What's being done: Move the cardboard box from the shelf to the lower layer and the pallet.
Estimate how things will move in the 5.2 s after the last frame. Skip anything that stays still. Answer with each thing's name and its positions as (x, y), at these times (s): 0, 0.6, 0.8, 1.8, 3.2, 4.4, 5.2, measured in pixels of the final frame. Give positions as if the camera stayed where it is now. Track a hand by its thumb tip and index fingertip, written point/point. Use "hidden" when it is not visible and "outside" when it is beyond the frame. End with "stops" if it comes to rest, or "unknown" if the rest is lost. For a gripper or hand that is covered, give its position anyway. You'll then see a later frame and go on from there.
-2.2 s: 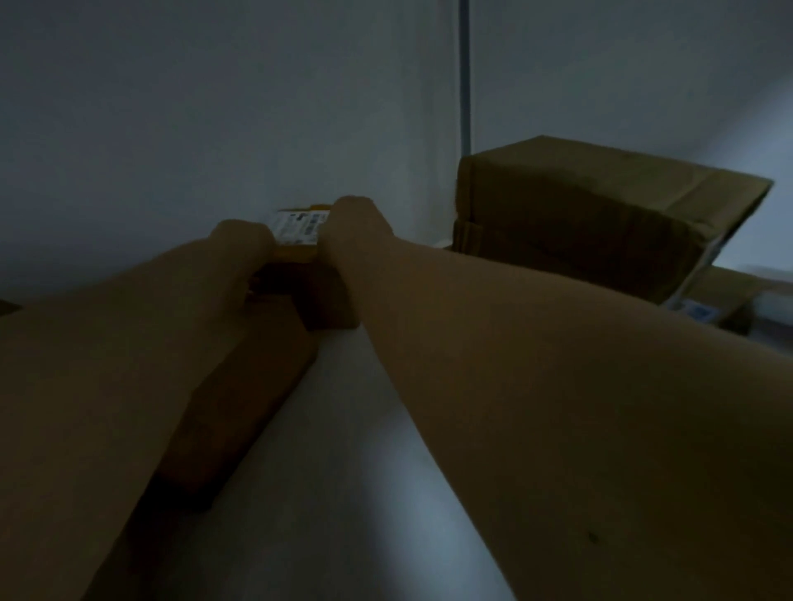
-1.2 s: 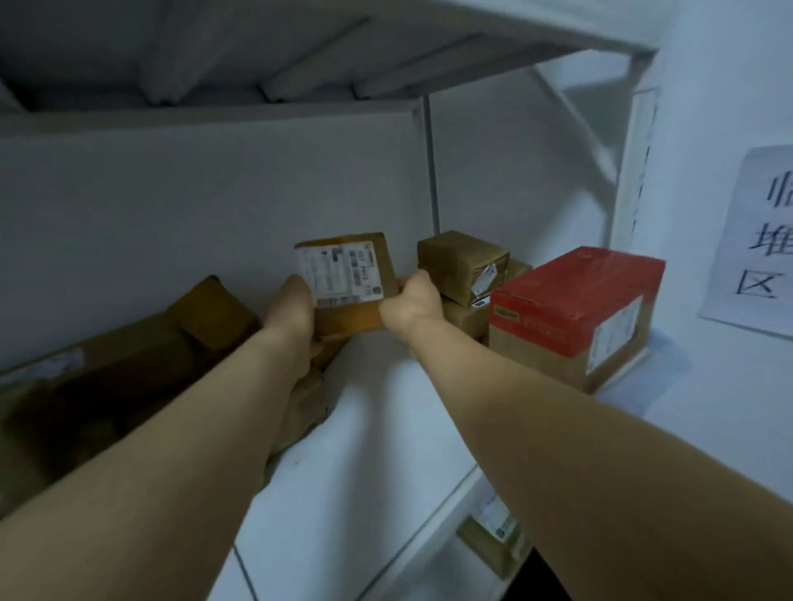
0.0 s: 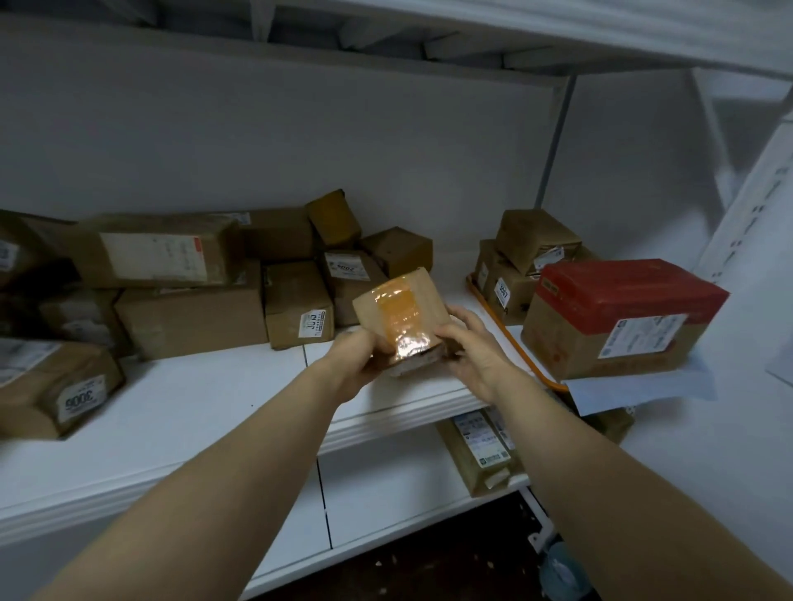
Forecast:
small cardboard box with orange tape: (403, 322) (407, 336) (410, 342) (365, 341) (540, 451) (434, 476) (439, 462)
left hand: (387, 355)/(391, 343) (379, 324)/(370, 334) (381, 340)/(375, 344) (350, 272)/(328, 316) (536, 446)/(531, 453) (430, 489)/(429, 487) (437, 476)/(431, 479)
right hand: (429, 333)/(436, 310) (428, 362)/(432, 305) (409, 312)/(430, 310) (409, 321)/(408, 298) (579, 464)/(565, 456) (445, 484)/(452, 490) (452, 482)/(453, 484)

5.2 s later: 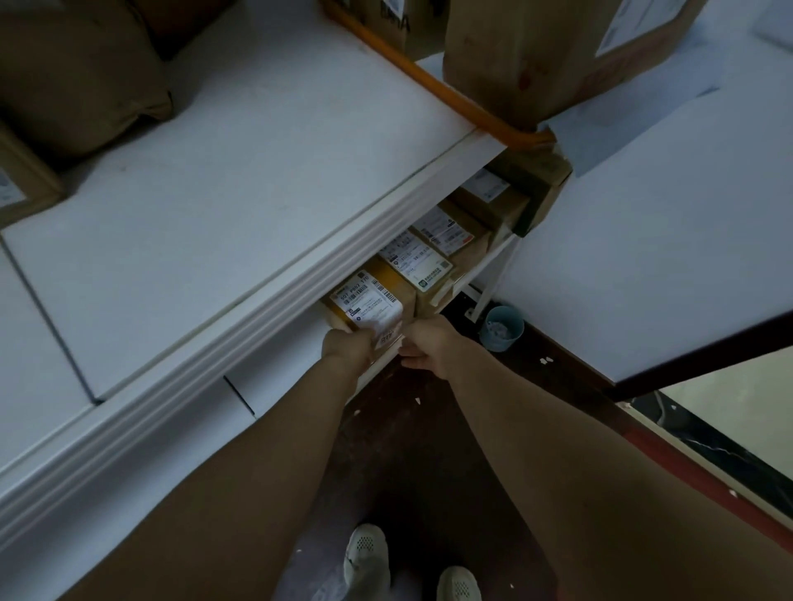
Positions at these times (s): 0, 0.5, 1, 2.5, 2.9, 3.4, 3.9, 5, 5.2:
worn brown box with white label: (81, 74) (81, 74) (81, 74) (63, 5) outside outside outside outside outside
left hand: (375, 328)/(369, 332) (432, 318)/(429, 318) outside outside outside outside outside outside outside
right hand: (395, 326)/(396, 326) (413, 302)/(409, 310) (83, 176)/(93, 179) outside outside outside outside unknown

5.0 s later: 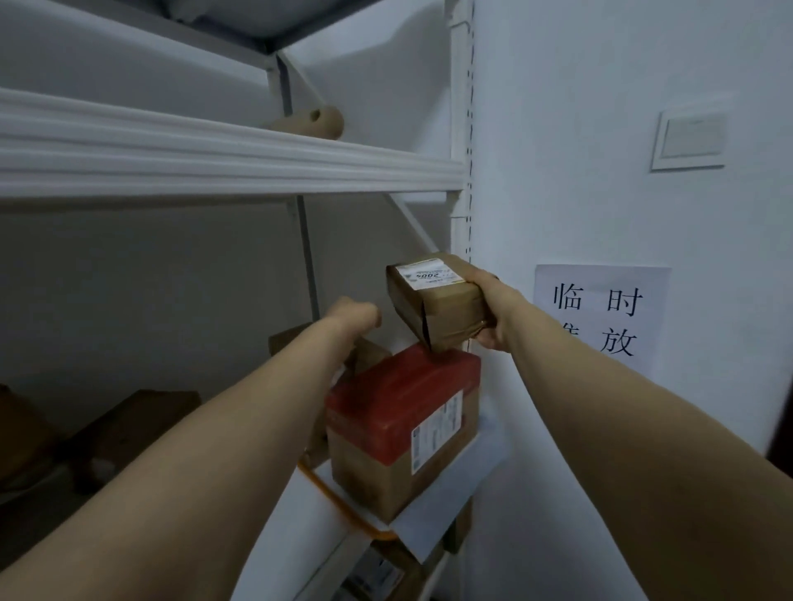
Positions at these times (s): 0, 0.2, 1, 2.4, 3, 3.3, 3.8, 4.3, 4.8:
worn brown box with white label: (440, 300) (447, 291) (455, 297) (466, 375) (464, 374) (476, 383) stops
red-topped cardboard box: (404, 427) (404, 427) (413, 427) (402, 433) (398, 432) (393, 428) (392, 429) (388, 412) (388, 412)
left hand: (377, 324)/(363, 319) (430, 347)/(405, 342) (439, 415)/(387, 354) (444, 414)/(387, 360) (447, 399)/(391, 361) (440, 408)/(377, 374) (407, 423)/(359, 391) (204, 499)/(161, 467) (35, 599)/(14, 572)
right hand: (444, 265)/(452, 290) (469, 268)/(478, 284) (460, 304)/(485, 280) (464, 354)/(453, 350) (464, 345)/(460, 341) (440, 334)/(440, 342) (423, 334)/(431, 333) (226, 396)/(231, 380) (117, 486)/(121, 470)

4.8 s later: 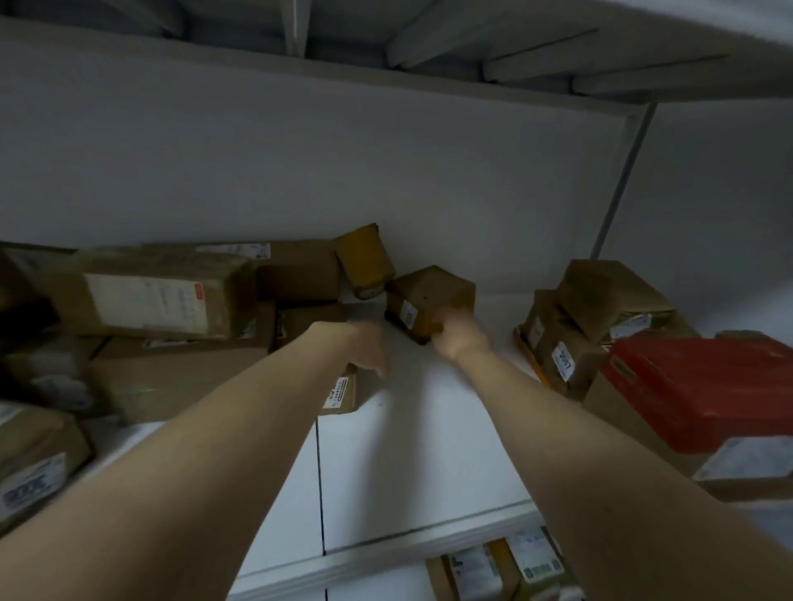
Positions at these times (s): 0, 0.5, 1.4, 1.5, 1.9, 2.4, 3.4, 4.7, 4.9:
flat brown box with yellow-taped end: (430, 301) (432, 302) (431, 312) (434, 317) (450, 341) (454, 340) (563, 258) (725, 272) (715, 283)
left hand: (387, 372)/(374, 348) (401, 339)/(387, 322) (395, 330)/(385, 304) (392, 328)/(384, 320) (403, 331)/(396, 337) (424, 340)/(433, 339) (537, 251)/(497, 271) (667, 321)/(641, 301) (646, 318)/(628, 298)
right hand: (435, 328)/(435, 318) (427, 305)/(434, 283) (439, 306)/(435, 304) (449, 310)/(443, 306) (489, 346)/(483, 349) (480, 338)/(478, 357) (594, 252)/(611, 260) (711, 263)/(734, 231) (694, 278)/(721, 248)

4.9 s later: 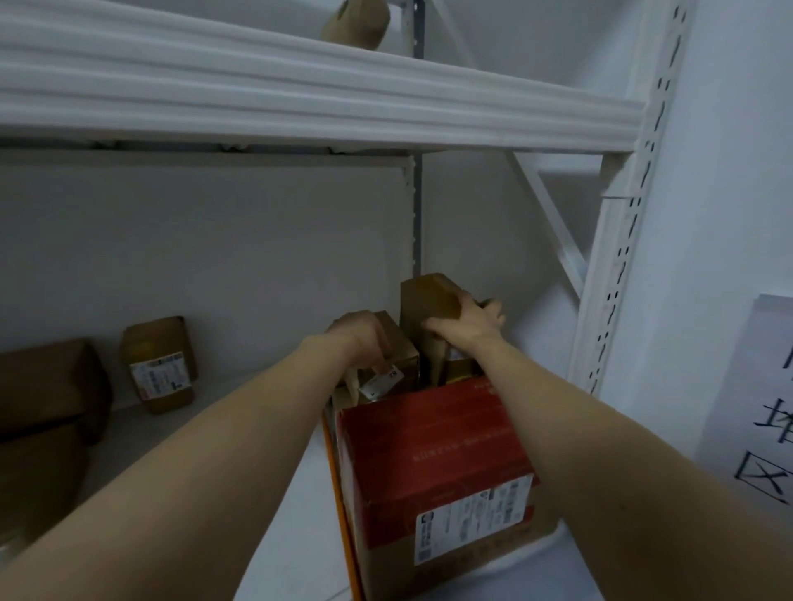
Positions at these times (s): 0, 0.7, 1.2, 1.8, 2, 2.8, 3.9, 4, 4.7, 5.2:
flat brown box with yellow-taped end: (439, 325) (439, 327) (457, 330) (449, 331) (437, 327) (428, 337) (302, 336) stops
left hand: (388, 372)/(381, 351) (390, 366)/(380, 348) (390, 365)/(374, 341) (391, 363)/(373, 342) (392, 363)/(374, 342) (363, 343)/(364, 343) outside outside outside outside
right hand: (426, 321)/(454, 285) (439, 314)/(462, 290) (486, 314)/(481, 322) (409, 337)/(469, 309) (409, 323)/(458, 302) (429, 302)/(451, 296) outside outside outside outside

